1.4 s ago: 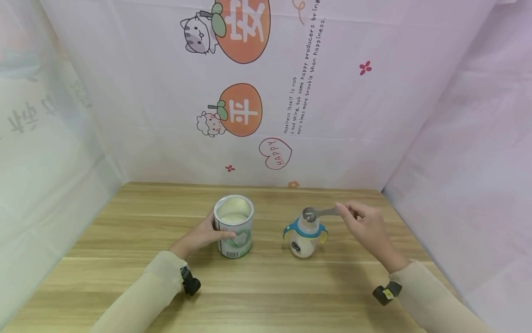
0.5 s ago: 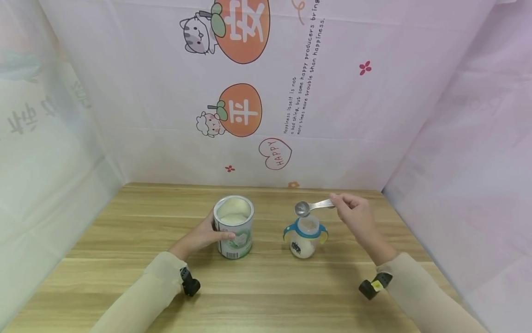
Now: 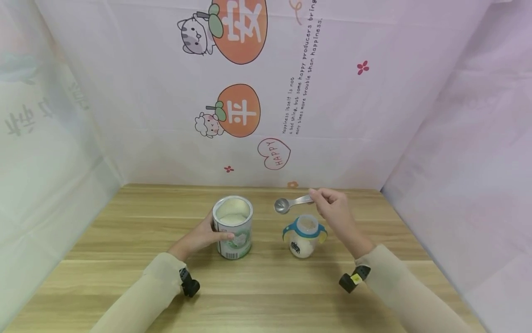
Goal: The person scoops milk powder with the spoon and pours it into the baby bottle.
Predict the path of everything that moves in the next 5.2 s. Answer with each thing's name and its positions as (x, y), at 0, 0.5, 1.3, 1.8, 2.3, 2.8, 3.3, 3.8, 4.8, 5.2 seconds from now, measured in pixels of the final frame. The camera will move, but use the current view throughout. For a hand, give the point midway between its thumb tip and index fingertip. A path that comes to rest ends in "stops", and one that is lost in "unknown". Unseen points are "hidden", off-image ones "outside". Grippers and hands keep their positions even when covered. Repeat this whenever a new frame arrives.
metal measuring spoon: (295, 202) (272, 200) (247, 204) (243, 206) (238, 209) (238, 212) (234, 216) (230, 219) stops
right hand: (315, 197) (293, 195) (267, 197) (260, 198) (248, 202) (246, 205) (241, 207) (235, 212) (234, 216) (236, 212)

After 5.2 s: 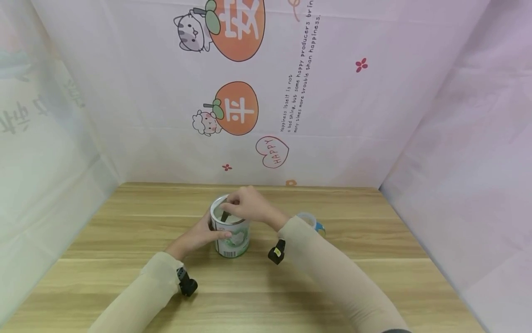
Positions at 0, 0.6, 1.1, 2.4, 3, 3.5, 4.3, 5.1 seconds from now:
metal measuring spoon: (225, 215) (232, 210) (237, 205) (241, 203) (241, 204) (243, 201) (255, 195) (273, 192)
right hand: (234, 210) (243, 204) (249, 199) (254, 197) (256, 196) (258, 193) (272, 186) (289, 182)

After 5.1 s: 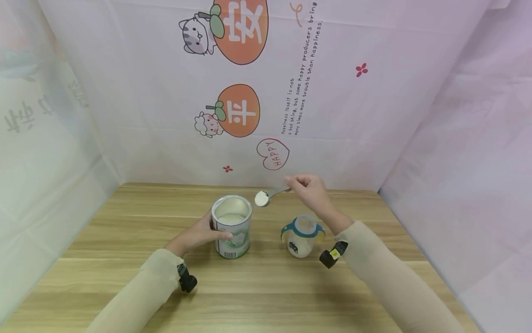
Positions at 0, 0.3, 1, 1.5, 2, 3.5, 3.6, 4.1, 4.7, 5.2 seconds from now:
metal measuring spoon: (274, 193) (285, 192) (309, 200) (318, 206) (320, 210) (319, 222) (318, 223) (317, 222) (318, 223) (320, 216)
right hand: (290, 183) (301, 184) (326, 193) (334, 200) (339, 205) (331, 226) (331, 227) (330, 230) (331, 230) (336, 218)

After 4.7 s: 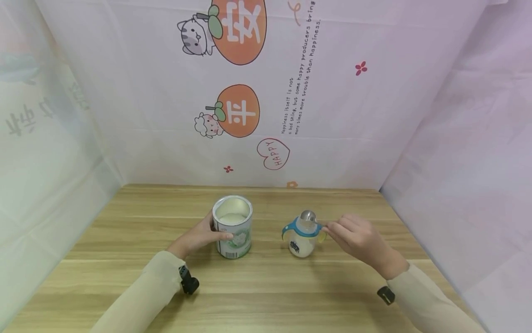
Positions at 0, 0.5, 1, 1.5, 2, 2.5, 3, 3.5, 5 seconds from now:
metal measuring spoon: (318, 223) (320, 216) (321, 213) (318, 210) (307, 206) (283, 197) (260, 195) (247, 200) (230, 215)
right hand: (332, 230) (336, 217) (338, 210) (337, 211) (326, 205) (303, 196) (280, 192) (262, 194) (237, 214)

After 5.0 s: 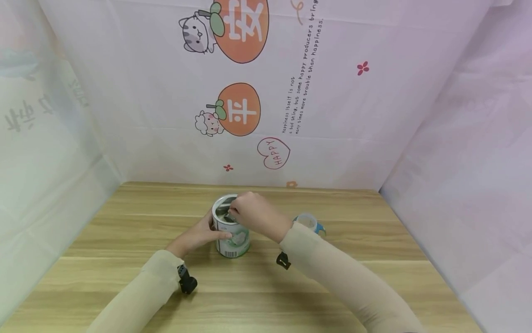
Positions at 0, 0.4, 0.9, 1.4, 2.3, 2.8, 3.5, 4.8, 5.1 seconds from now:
metal measuring spoon: (230, 214) (231, 217) (231, 219) (233, 215) (243, 206) (244, 203) (243, 204) (256, 197) (265, 196)
right hand: (237, 213) (239, 221) (238, 220) (241, 210) (257, 197) (258, 194) (258, 195) (274, 190) (282, 190)

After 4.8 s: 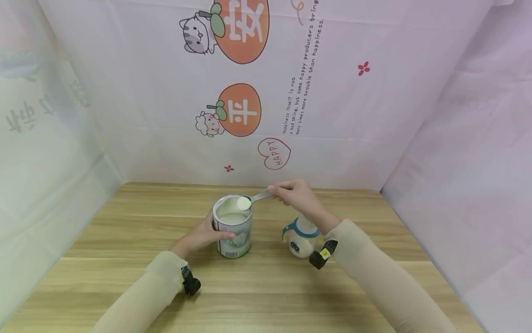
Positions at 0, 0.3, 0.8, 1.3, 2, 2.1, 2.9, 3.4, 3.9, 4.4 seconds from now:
metal measuring spoon: (257, 198) (265, 197) (281, 196) (300, 198) (317, 207) (319, 208) (323, 214) (322, 216) (323, 220) (322, 223)
right hand: (274, 190) (282, 190) (300, 191) (318, 194) (336, 204) (338, 205) (342, 209) (340, 214) (338, 221) (337, 227)

